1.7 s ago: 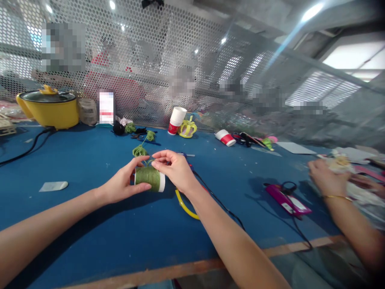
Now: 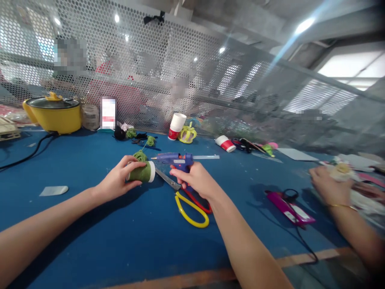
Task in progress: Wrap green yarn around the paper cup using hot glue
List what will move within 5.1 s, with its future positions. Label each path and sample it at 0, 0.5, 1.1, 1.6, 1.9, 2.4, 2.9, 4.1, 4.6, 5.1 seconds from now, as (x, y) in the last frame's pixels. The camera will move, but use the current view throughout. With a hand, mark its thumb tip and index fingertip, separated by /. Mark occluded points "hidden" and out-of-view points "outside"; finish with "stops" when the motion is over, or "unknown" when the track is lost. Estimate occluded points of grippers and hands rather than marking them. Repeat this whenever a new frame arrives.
blue hot glue gun: (179, 161) (176, 164) (176, 165) (175, 167) (174, 168) (176, 166) (176, 165) (175, 168) (211, 151) (179, 160)
right hand: (171, 170)/(172, 170) (170, 173)/(178, 182) (170, 173)/(174, 179) (170, 175)/(170, 178) (169, 176)/(168, 179) (170, 175)/(172, 179) (170, 173)/(176, 180) (171, 178)/(172, 184) (207, 143)/(205, 151) (177, 159)/(180, 167)

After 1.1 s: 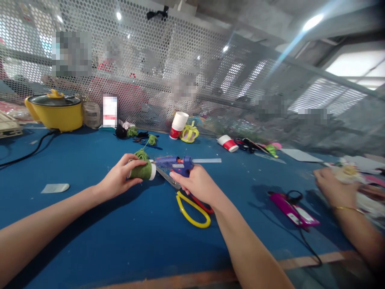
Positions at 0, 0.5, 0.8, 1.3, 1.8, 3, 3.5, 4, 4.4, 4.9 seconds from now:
paper cup wrapped in green yarn: (143, 171) (141, 168) (140, 167) (141, 168) (144, 173) (140, 167) (140, 166) (144, 170) (149, 178) (149, 177)
blue hot glue gun: (178, 165) (177, 167) (176, 167) (179, 166) (179, 165) (178, 168) (214, 151) (181, 160) hidden hidden
left hand: (141, 177)/(146, 163) (141, 175)/(145, 161) (141, 174)/(143, 160) (142, 176)/(145, 161) (142, 179)/(148, 166) (141, 174)/(143, 160) (141, 173)/(142, 159) (143, 178)/(147, 163) (144, 186)/(154, 174) (146, 186)/(154, 168)
right hand: (171, 173)/(176, 179) (171, 175)/(172, 178) (171, 176)/(169, 179) (172, 175)/(173, 179) (172, 173)/(177, 180) (173, 178)/(174, 184) (210, 143)/(208, 150) (178, 158)/(182, 167) (163, 156)/(160, 164) (162, 156)/(164, 158)

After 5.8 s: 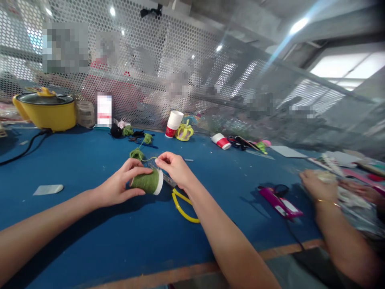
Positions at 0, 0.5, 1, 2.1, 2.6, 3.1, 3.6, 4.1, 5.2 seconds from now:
paper cup wrapped in green yarn: (148, 181) (149, 179) (143, 179) (145, 184) (144, 178) (140, 174) (138, 170) (138, 171) (136, 168)
blue hot glue gun: hidden (181, 162) (181, 162) (181, 162) (176, 161) (179, 155) (174, 161) (173, 162) (171, 165)
left hand: (144, 189)/(152, 172) (144, 191)/(151, 172) (146, 178)/(143, 169) (145, 193)/(149, 172) (145, 188)/(148, 168) (139, 181)/(146, 165) (136, 177)/(143, 163) (137, 177)/(143, 163) (137, 175)/(139, 158)
right hand: (155, 160)/(158, 163) (152, 162)/(157, 164) (149, 163)/(153, 165) (144, 172)/(147, 163) (180, 168)/(184, 165) (172, 165)/(173, 167) (168, 172)/(173, 177) (168, 172)/(173, 177) (167, 177)/(171, 181)

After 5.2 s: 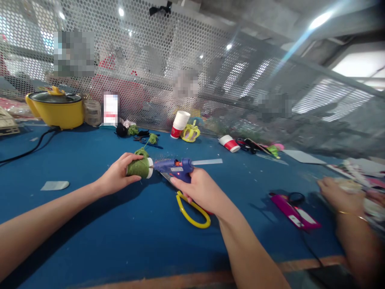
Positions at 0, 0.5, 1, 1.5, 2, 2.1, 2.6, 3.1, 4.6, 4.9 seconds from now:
paper cup wrapped in green yarn: (140, 168) (141, 169) (143, 171) (143, 171) (142, 169) (141, 169) (143, 170) (148, 175) (144, 171) (145, 174)
blue hot glue gun: (177, 167) (179, 166) (178, 165) (177, 164) (181, 163) (186, 157) (176, 157) (183, 158) stops
loose bundle of green yarn: (141, 153) (141, 153) (141, 153) (141, 153) (141, 153) (141, 153) (141, 153) (141, 153) (151, 152) (151, 153)
left hand: (141, 175)/(144, 158) (141, 176)/(147, 161) (141, 178)/(149, 164) (140, 178)/(150, 165) (140, 175)/(147, 160) (140, 176)/(147, 161) (141, 177)/(149, 162) (138, 182)/(155, 171) (143, 175)/(145, 162) (146, 176)/(144, 168)
right hand: (172, 178)/(175, 183) (173, 176)/(181, 185) (173, 174)/(180, 181) (172, 174)/(178, 179) (175, 173)/(183, 180) (177, 168)/(184, 173) (177, 156)/(180, 164) (152, 148)/(146, 168) (159, 132)/(162, 139) (160, 130)/(162, 138)

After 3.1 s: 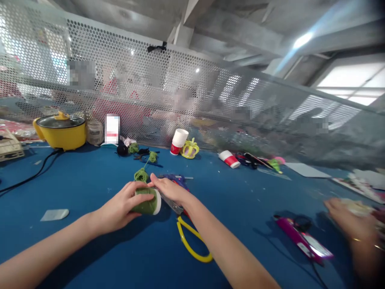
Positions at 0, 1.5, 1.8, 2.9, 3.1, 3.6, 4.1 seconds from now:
left hand: (137, 209)/(153, 197) (141, 204)/(144, 187) (144, 205)/(142, 194) (148, 212)/(142, 202) (148, 212)/(145, 195) (147, 210)/(148, 186) (146, 211)/(150, 190)
right hand: (149, 174)/(145, 192) (157, 157)/(160, 164) (157, 155)/(160, 162) (154, 158)/(158, 166) (153, 162)/(156, 170) (153, 171)/(157, 179) (153, 175)/(157, 183)

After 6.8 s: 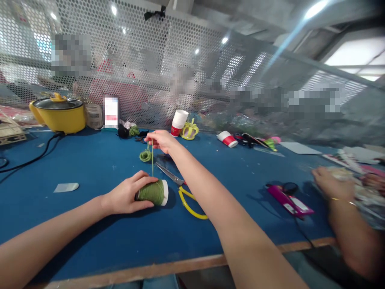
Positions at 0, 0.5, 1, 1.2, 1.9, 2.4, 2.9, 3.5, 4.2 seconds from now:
paper cup wrapped in green yarn: (153, 193) (154, 193) (153, 192) (153, 191) (145, 179) (144, 177) (144, 177) (144, 178) (145, 182)
blue hot glue gun: (181, 157) (181, 157) (181, 157) (181, 157) (181, 151) (184, 170) (183, 173) stops
loose bundle of green yarn: (146, 156) (149, 148) (148, 147) (151, 135) stops
left hand: (152, 204)/(159, 180) (153, 204)/(159, 181) (153, 204)/(158, 180) (152, 202)/(158, 179) (147, 187)/(148, 168) (145, 185)/(145, 167) (145, 184)/(146, 167) (145, 185)/(146, 168) (143, 190)/(149, 172)
right hand: (147, 136)/(148, 139) (135, 117)/(141, 121) (153, 151)/(152, 148) (155, 137)/(154, 124) (183, 162)/(183, 155) (176, 179)/(180, 183) (178, 182)/(181, 188) (177, 181)/(180, 189) (176, 179)/(177, 186)

